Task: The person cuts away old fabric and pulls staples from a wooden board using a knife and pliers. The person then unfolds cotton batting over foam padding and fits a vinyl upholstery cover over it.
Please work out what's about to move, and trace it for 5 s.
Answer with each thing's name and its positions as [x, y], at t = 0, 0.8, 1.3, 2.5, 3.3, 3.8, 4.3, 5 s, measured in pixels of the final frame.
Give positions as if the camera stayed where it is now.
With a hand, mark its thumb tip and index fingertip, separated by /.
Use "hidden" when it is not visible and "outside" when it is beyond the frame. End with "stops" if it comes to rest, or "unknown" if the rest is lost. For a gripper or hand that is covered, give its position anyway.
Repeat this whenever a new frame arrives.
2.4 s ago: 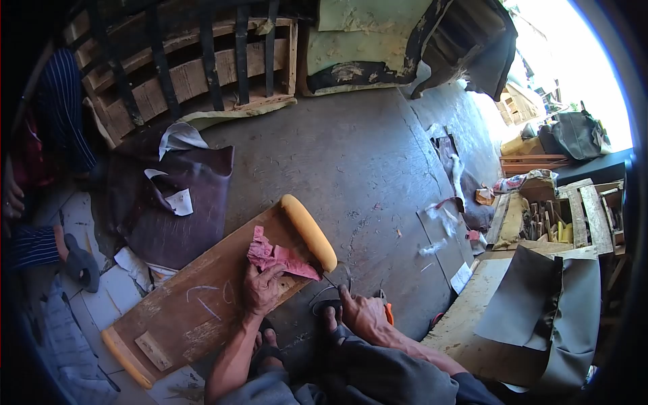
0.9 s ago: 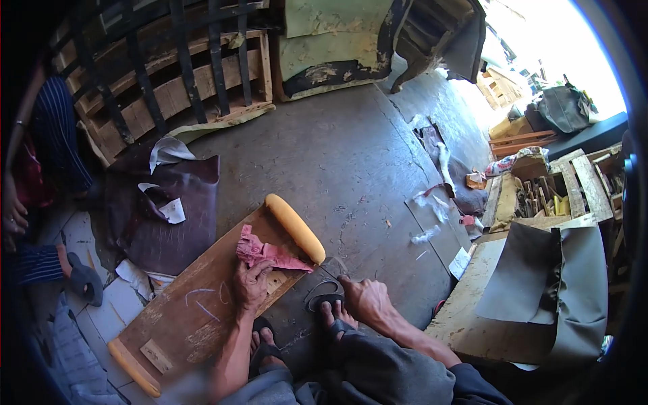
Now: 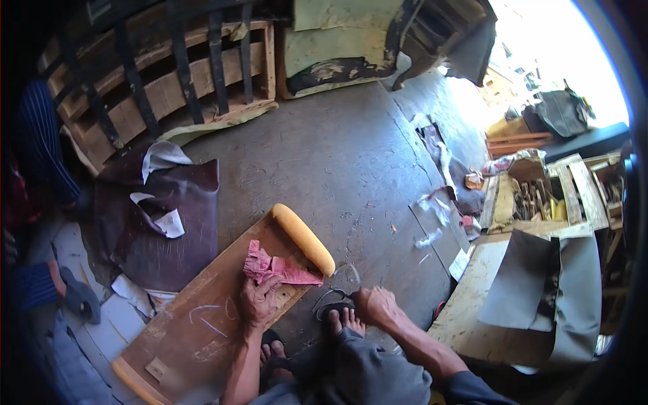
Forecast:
wooden board with foam-padded ends: [223, 309] [229, 308] [231, 307] [229, 310] [239, 304] [246, 305] [228, 310] [222, 316]
pink and maroon fabric strip: [275, 267] [283, 269] [290, 270] [301, 267] [313, 251] [323, 252] [316, 278] [316, 278]
dark metal scissors: [344, 294] [335, 282] [343, 276] [341, 273] [340, 279] [344, 282] [335, 290] [345, 299]
left hand: [277, 277]/[275, 271] [282, 284]/[281, 277] [281, 283]/[280, 275] [295, 280]/[295, 274] [300, 267]/[297, 259] [301, 264]/[298, 253] [231, 261]/[218, 247] [224, 254]/[217, 252]
right hand: [355, 300]/[358, 295] [349, 291]/[346, 287] [361, 278]/[351, 272] [352, 275]/[345, 273] [347, 283]/[357, 285] [353, 286]/[360, 278] [339, 299]/[335, 279] [343, 303]/[337, 282]

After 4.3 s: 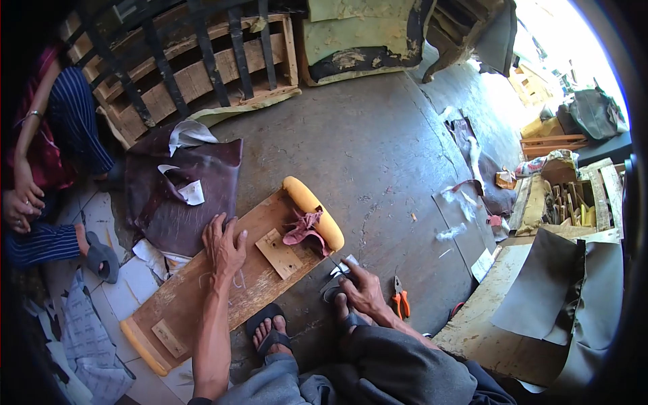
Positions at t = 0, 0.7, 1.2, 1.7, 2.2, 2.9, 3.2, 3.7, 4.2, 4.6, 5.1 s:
wooden board with foam-padded ends: [233, 275] [226, 281] [233, 277] [237, 304] [251, 327] [238, 327] [235, 328] [244, 327] [259, 325] stops
dark metal scissors: [341, 269] [348, 279] [346, 267] [349, 267] [358, 281] [360, 296] [363, 301] [360, 299] [356, 285] stops
left hand: [243, 230]/[233, 216] [237, 223]/[232, 222] [248, 214]/[235, 227] [252, 231]/[234, 250] [255, 267]/[247, 281] [258, 262]/[241, 281] [258, 261]/[239, 275] [259, 259]/[241, 276] [261, 269]/[255, 281] [264, 270]/[263, 278] [264, 270]/[265, 278]
right hand: [343, 278]/[343, 259] [347, 283]/[343, 260] [355, 276]/[351, 263] [366, 290]/[361, 267] [372, 303]/[373, 282] [379, 322]/[366, 297] [382, 322]/[374, 302] [373, 310]/[359, 291] [388, 308]/[368, 283] [390, 318]/[370, 288] [387, 319]/[370, 290]

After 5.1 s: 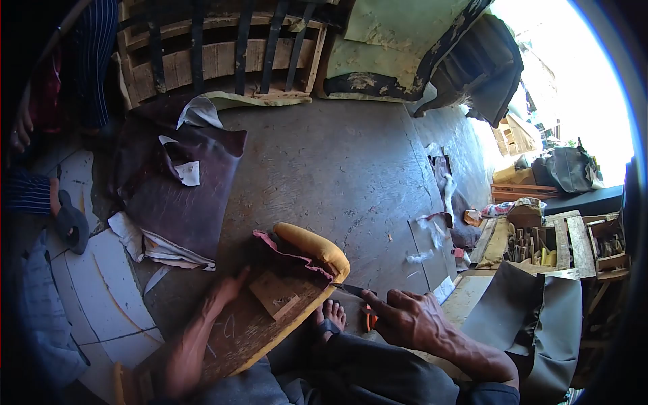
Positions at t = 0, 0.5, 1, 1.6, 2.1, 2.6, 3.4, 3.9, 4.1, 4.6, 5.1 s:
wooden board with foam-padded ends: [239, 324] [239, 324] [232, 324] [244, 323] [244, 326] [239, 317] [207, 268] [202, 266] stops
pink and maroon fabric strip: [291, 257] [291, 257] [291, 257] [291, 257] [291, 257] [291, 257] [282, 211] [258, 229] [254, 224] [254, 245] [489, 218]
dark metal scissors: [352, 291] [345, 295] [350, 308] [337, 297] [341, 291] [330, 283] [424, 262] stops
left hand: [246, 267]/[242, 275] [247, 264]/[233, 278] [248, 260]/[228, 279] [249, 261]/[232, 274] [247, 263]/[232, 272] [233, 259]/[221, 249] [241, 226]/[226, 211] [268, 244]/[244, 224] [262, 241]/[240, 220] [262, 241]/[246, 225] [258, 238]/[245, 224]
right hand: [383, 319]/[370, 292] [365, 318]/[359, 293] [368, 329]/[357, 307] [361, 323]/[356, 300] [359, 317]/[359, 290] [349, 307]/[339, 282] [301, 250]/[307, 227] [280, 243]/[281, 227] [273, 251]/[268, 231] [260, 256]/[269, 261] [500, 219]/[502, 215]

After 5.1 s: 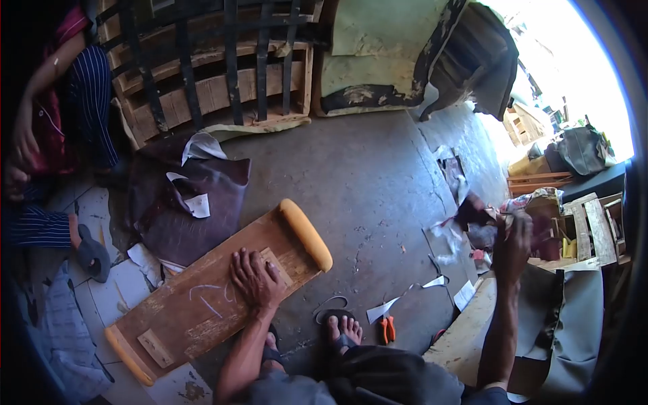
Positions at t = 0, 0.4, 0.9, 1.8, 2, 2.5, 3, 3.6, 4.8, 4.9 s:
orange-handled pliers: [388, 324] [388, 322] [351, 295] [336, 285] [341, 284] [332, 283] [334, 281] [339, 279] [324, 284] [317, 272]
left hand: [268, 262]/[255, 250] [168, 283]/[155, 272] [148, 295]/[144, 294] stops
right hand: [507, 222]/[510, 218] [368, 332]/[395, 311] [357, 311]/[357, 294] [342, 297]/[341, 286] [346, 294]/[343, 294] [338, 297]/[333, 283] [338, 293]/[330, 284] [344, 287]/[340, 275] [324, 293]/[333, 290] [316, 277]/[330, 284]

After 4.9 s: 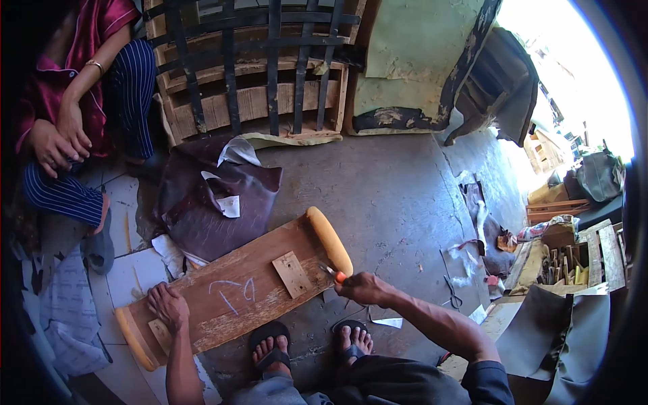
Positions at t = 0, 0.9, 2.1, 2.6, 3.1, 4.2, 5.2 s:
wooden board with foam-padded ends: [237, 290] [234, 289] [226, 294] [226, 293] [233, 291] [330, 257] [316, 247]
orange-handled pliers: [339, 276] [339, 264] [305, 275] [308, 274] [324, 285] [411, 299] [411, 297]
left hand: [167, 285]/[163, 285] [167, 285]/[163, 283] [165, 286]/[162, 284] [165, 286]/[162, 285] [163, 286]/[161, 285] [243, 324]/[221, 325] [285, 249]/[284, 251]
right hand: [336, 283]/[348, 292] [332, 266]/[341, 280] [304, 281]/[308, 288] [315, 282]/[315, 270] [329, 295]/[329, 285] [392, 310]/[402, 299] [392, 309]/[402, 297]

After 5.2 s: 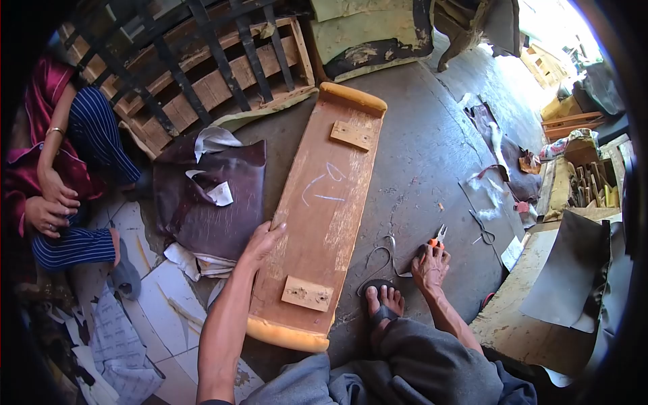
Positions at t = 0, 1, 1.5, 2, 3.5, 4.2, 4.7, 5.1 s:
wooden board with foam-padded ends: [318, 211] [321, 208] [320, 208] [300, 187] [291, 189] stops
dark metal scissors: [483, 230] [483, 230] [483, 230] [479, 227] [292, 262] [293, 264] [281, 259] [289, 273]
left hand: [285, 222]/[288, 224] [248, 276]/[243, 269] [252, 317]/[257, 306] [212, 278]/[210, 262] [206, 252]/[202, 258] [206, 252]/[202, 259] [206, 250]/[202, 255] [205, 250]/[203, 252]
right hand: [417, 259]/[426, 244] [432, 253]/[442, 245] [448, 241]/[454, 237] [479, 237]/[485, 224] [314, 281]/[292, 260] [304, 281]/[284, 253] [301, 275]/[278, 251] [314, 284]/[289, 266]

